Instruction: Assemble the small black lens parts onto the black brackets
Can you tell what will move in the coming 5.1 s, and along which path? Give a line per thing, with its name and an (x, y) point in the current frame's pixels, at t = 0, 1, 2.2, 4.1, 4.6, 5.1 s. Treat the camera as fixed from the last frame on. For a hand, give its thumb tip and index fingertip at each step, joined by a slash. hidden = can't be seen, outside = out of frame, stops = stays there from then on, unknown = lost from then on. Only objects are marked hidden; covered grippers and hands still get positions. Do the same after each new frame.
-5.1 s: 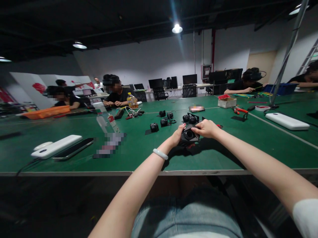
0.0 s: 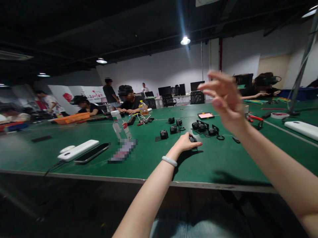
left hand: (200, 144)/(192, 138) (195, 143)/(193, 142) (197, 149)/(194, 139) (173, 137)/(168, 133) (171, 137)/(168, 132) (170, 138)/(167, 132)
right hand: (207, 109)/(202, 96) (195, 143)/(193, 139) (195, 143)/(193, 139) outside (216, 130)/(218, 120) (216, 135)/(213, 126)

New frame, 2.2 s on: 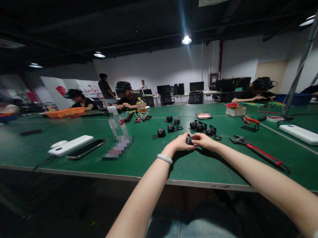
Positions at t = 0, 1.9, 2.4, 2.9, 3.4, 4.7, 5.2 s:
black bracket with lens: (189, 140) hidden hidden hidden hidden (165, 136) (165, 136)
black bracket with lens: (211, 132) (211, 132) (211, 132) (210, 131) (210, 131) (191, 140) (193, 140)
left hand: (194, 149)/(191, 139) (171, 136)/(165, 132) (168, 136)/(165, 131) (168, 137)/(164, 131) (172, 135)/(166, 125) (191, 146)/(193, 136) (192, 145)/(192, 141)
right hand: (192, 142)/(190, 139) outside (213, 130)/(216, 120) (213, 136)/(211, 126) (212, 134)/(210, 128) (198, 144)/(193, 139) (197, 146)/(194, 132)

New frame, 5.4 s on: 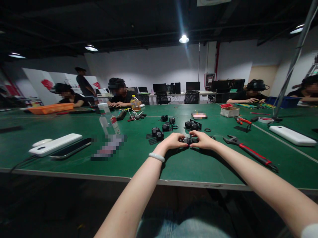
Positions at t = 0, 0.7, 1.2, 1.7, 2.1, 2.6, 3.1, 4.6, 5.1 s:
left hand: (188, 146)/(186, 142) (188, 145)/(185, 143) (188, 144)/(186, 143) (190, 144)/(187, 144) (190, 144)/(189, 142) (190, 144)/(189, 142) (190, 144)/(189, 142) (194, 148)/(191, 138) (194, 148)/(191, 137)
right hand: (192, 147)/(189, 134) (193, 149)/(189, 135) (193, 149)/(189, 135) (192, 149)/(188, 136) (192, 149)/(188, 137) (194, 145)/(191, 137) (193, 145)/(191, 139) (192, 143)/(190, 141) (201, 140)/(197, 136)

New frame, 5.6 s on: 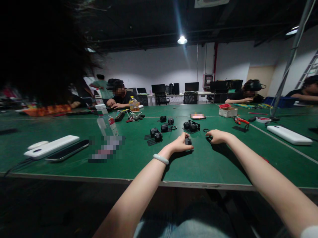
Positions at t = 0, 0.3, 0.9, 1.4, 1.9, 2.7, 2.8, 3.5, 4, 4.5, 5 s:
black lens retaining ring: (209, 138) (209, 138) (197, 140) (192, 140) stops
right hand: (213, 141)/(206, 137) (212, 141)/(207, 137) (199, 144)/(195, 140) (195, 146)/(189, 138) (194, 146)/(189, 137) (194, 145)/(191, 139) (194, 145)/(191, 139) (193, 144)/(190, 139) (193, 144)/(190, 138) (192, 142)/(189, 139) (191, 140)/(190, 139)

